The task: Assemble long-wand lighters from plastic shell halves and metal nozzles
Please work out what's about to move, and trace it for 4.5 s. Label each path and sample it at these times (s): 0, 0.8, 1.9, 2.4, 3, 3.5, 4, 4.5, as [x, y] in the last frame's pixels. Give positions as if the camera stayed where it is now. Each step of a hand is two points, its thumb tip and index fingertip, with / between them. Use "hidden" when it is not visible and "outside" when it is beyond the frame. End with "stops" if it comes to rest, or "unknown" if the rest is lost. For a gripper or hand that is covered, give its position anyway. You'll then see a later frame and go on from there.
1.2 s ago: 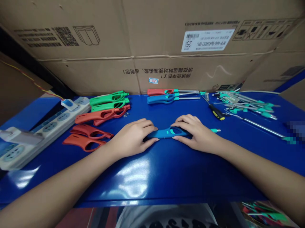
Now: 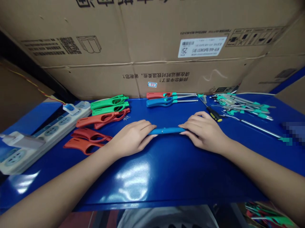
blue long-wand lighter: [169, 130] [167, 139] [165, 126] [171, 136] [171, 138] [173, 143] [174, 140] [177, 143]
black and yellow screwdriver: [213, 113] [213, 113] [213, 113] [213, 113] [213, 113] [213, 113] [210, 111] [218, 96]
left hand: [156, 136]/[157, 128] [166, 135]/[164, 150] [155, 134]/[157, 126] [162, 145]/[165, 136] [163, 146]/[166, 141] [166, 152]/[167, 143] [163, 147]/[164, 134] [163, 153]/[168, 143]
right hand: [182, 132]/[178, 129] [182, 140]/[170, 142] [195, 118]/[194, 118] [182, 136]/[181, 133] [184, 138]/[182, 137] [183, 140]/[183, 140] [198, 112]/[208, 112] [210, 95]/[210, 97]

